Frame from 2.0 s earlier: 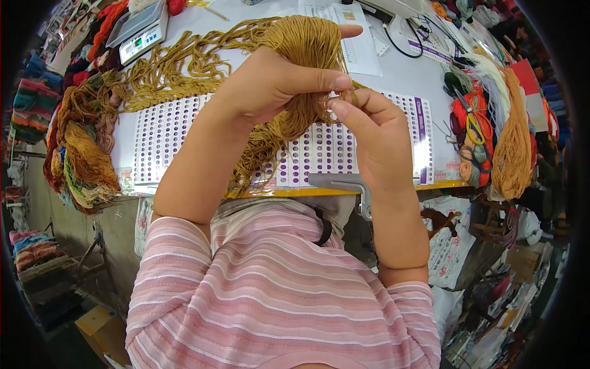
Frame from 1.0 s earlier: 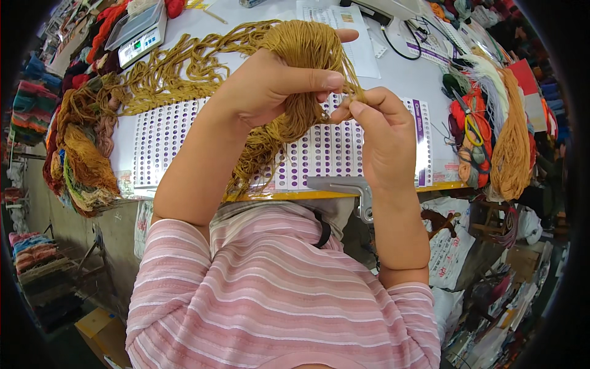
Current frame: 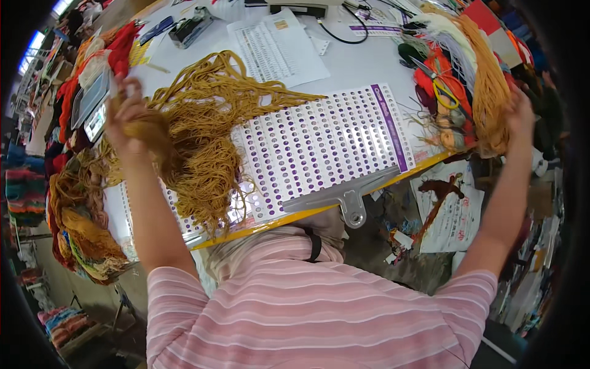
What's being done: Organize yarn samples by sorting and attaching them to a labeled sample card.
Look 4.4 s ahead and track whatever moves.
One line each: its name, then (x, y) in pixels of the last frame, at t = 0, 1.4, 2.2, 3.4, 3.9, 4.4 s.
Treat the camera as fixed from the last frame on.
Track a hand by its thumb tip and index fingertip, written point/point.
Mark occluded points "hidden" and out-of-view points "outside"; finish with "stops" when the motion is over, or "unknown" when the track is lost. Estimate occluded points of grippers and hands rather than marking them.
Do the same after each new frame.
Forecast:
large mustard yarn bundle: (159, 134) (250, 98) (276, 90) (204, 86) (257, 109) (233, 104)
thin mustard yarn strand: (493, 129) (332, 96) (339, 93) (296, 91) hidden hidden
left hand: (108, 100)/(119, 80) (278, 70)/(282, 75) (336, 87)/(332, 85) (182, 36)/(188, 35) (261, 75)/(291, 67) (270, 117)/(278, 74)
right hand: (517, 90)/(510, 82) (340, 100)/(338, 89) (334, 100)/(336, 89) (341, 98)/(342, 90) (288, 111)/(283, 108) (291, 125)/(275, 130)

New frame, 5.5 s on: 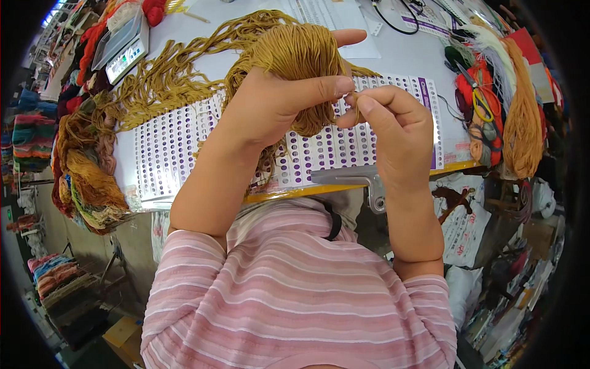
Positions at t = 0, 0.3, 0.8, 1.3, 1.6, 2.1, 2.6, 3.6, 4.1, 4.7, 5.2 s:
large mustard yarn bundle: (297, 57) (295, 60) (294, 63) (299, 78) (291, 80) (278, 60) (273, 62) (273, 60) (328, 63) (329, 64) (333, 56)
thin mustard yarn strand: hidden hidden hidden hidden (352, 75) (343, 89) (341, 90) (484, 125) (432, 110) (428, 108) (425, 108)
left hand: (349, 85)/(353, 39) (343, 84)/(350, 44) (342, 91)/(351, 46) (312, 43)/(357, 53) (287, 30)/(344, 43) (311, 69)/(333, 37) (312, 83)/(334, 34) (275, 11)/(282, 11) (384, 78)/(383, 79) (383, 74)/(382, 78) (370, 48)/(372, 47)
right hand: (363, 100)/(352, 99) (358, 105)/(350, 104) (354, 110)/(348, 110) (347, 94)/(341, 84) (359, 91)/(354, 89) (331, 107)/(324, 105) (337, 113)/(323, 113) (505, 87)/(499, 82) (393, 80)/(393, 81) stops

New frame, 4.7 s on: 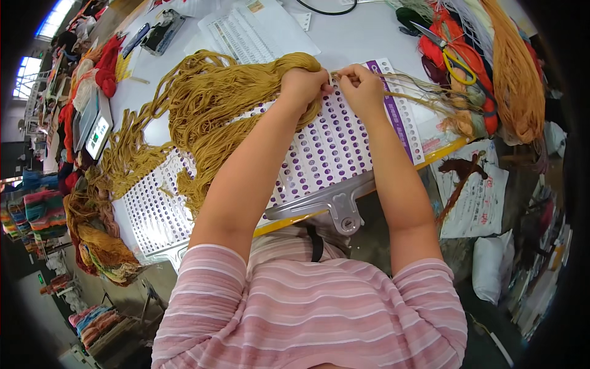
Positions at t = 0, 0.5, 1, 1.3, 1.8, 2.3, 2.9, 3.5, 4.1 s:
large mustard yarn bundle: (258, 88) (251, 83) (259, 79) (245, 84) (244, 99) (250, 85) (244, 97) (199, 103) (191, 115)
thin mustard yarn strand: (387, 92) (384, 94) (332, 71) (330, 74) (323, 77) (324, 76) (316, 77) (282, 72) hidden
left hand: (322, 74)/(323, 77) (287, 55)/(292, 52) (321, 64)/(319, 65) (292, 55)/(284, 58) (262, 57)/(261, 61) (309, 61)/(304, 70) (263, 71)/(258, 71) (157, 65)/(155, 72) (187, 82)/(214, 62)
right hand: (340, 80)/(338, 71) (336, 76)/(338, 73) (336, 79)/(334, 70) (328, 78)/(330, 71) (334, 82)/(336, 79) (333, 82)/(337, 79) (332, 81)/(336, 77) (334, 81)/(330, 67) (271, 89)/(272, 71)

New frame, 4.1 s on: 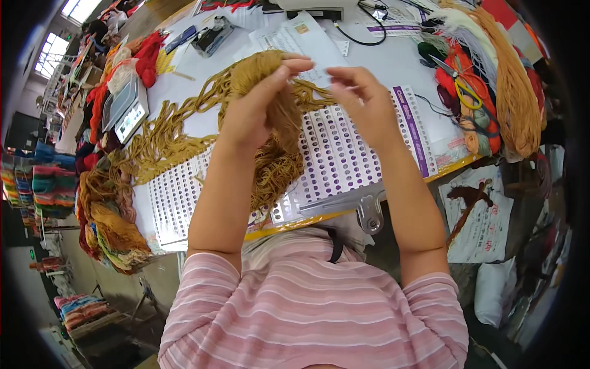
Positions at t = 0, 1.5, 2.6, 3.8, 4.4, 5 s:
large mustard yarn bundle: (272, 97) (249, 135) (247, 137) (202, 133) (307, 93) (310, 91)
thin mustard yarn strand: hidden (298, 172) (300, 154) (520, 171) (426, 123) (418, 119)
left hand: (277, 69)/(298, 61) (281, 152)/(291, 105) (274, 157)/(285, 101) (167, 93)/(171, 84) (364, 96)/(365, 97) (370, 94)/(370, 98)
right hand: (333, 93)/(333, 80) (303, 165)/(296, 169) (291, 170)/(294, 167) unknown

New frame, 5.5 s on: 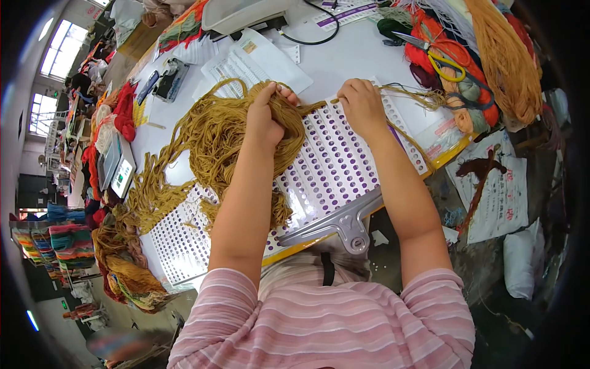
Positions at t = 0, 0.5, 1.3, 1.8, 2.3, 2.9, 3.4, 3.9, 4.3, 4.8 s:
large mustard yarn bundle: (258, 125) (271, 109) (270, 112) (255, 137) (217, 136) (222, 153) (200, 185) (198, 194) (198, 195) (192, 197)
thin mustard yarn strand: (389, 120) (385, 108) (350, 86) (310, 96) (285, 98) hidden hidden hidden hidden hidden
thin mustard yarn strand: hidden hidden hidden hidden hidden hidden (244, 182) (252, 213) (246, 217) (243, 202)
left hand: (271, 84)/(275, 90) (330, 97)/(330, 96) (323, 87)/(321, 86) (233, 98)/(232, 103) (172, 103)/(171, 111) (209, 123)/(237, 97) (208, 190)/(233, 141) (219, 213)/(240, 156) (220, 214)/(239, 159) (222, 215)/(223, 154)
right hand: (343, 98)/(340, 95) (342, 91)/(341, 87) (337, 103)/(335, 97) (343, 97)/(344, 96) (339, 103)/(341, 93) (296, 116)/(290, 105) (255, 196)/(247, 194) (259, 216)/(245, 215) (258, 226)/(241, 220) (246, 216)/(249, 214)

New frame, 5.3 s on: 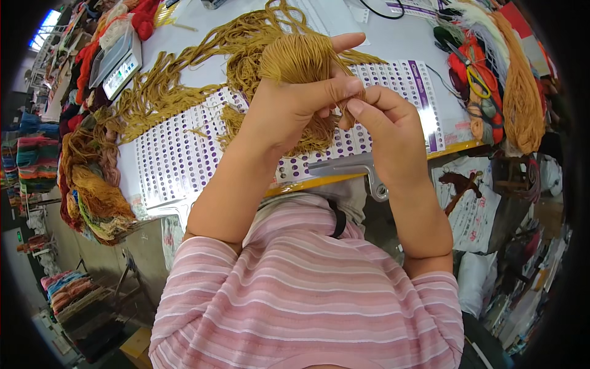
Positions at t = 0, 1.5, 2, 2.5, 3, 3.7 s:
large mustard yarn bundle: (297, 63) (295, 69) (235, 79) (246, 66) (330, 58) (337, 53)
thin mustard yarn strand: (358, 90) (357, 89) (457, 73) (513, 128) (444, 99) (438, 96)
left hand: (362, 87)/(356, 41) (340, 95)/(347, 50) (194, 53)/(209, 51) (222, 8)/(233, 3) (383, 62)/(384, 64) (386, 59)/(385, 63)
right hand: (352, 104)/(346, 106) (359, 108)/(356, 107) (510, 93)/(505, 93) (538, 108)/(535, 99) (397, 65)/(396, 68) (398, 70)/(398, 65)

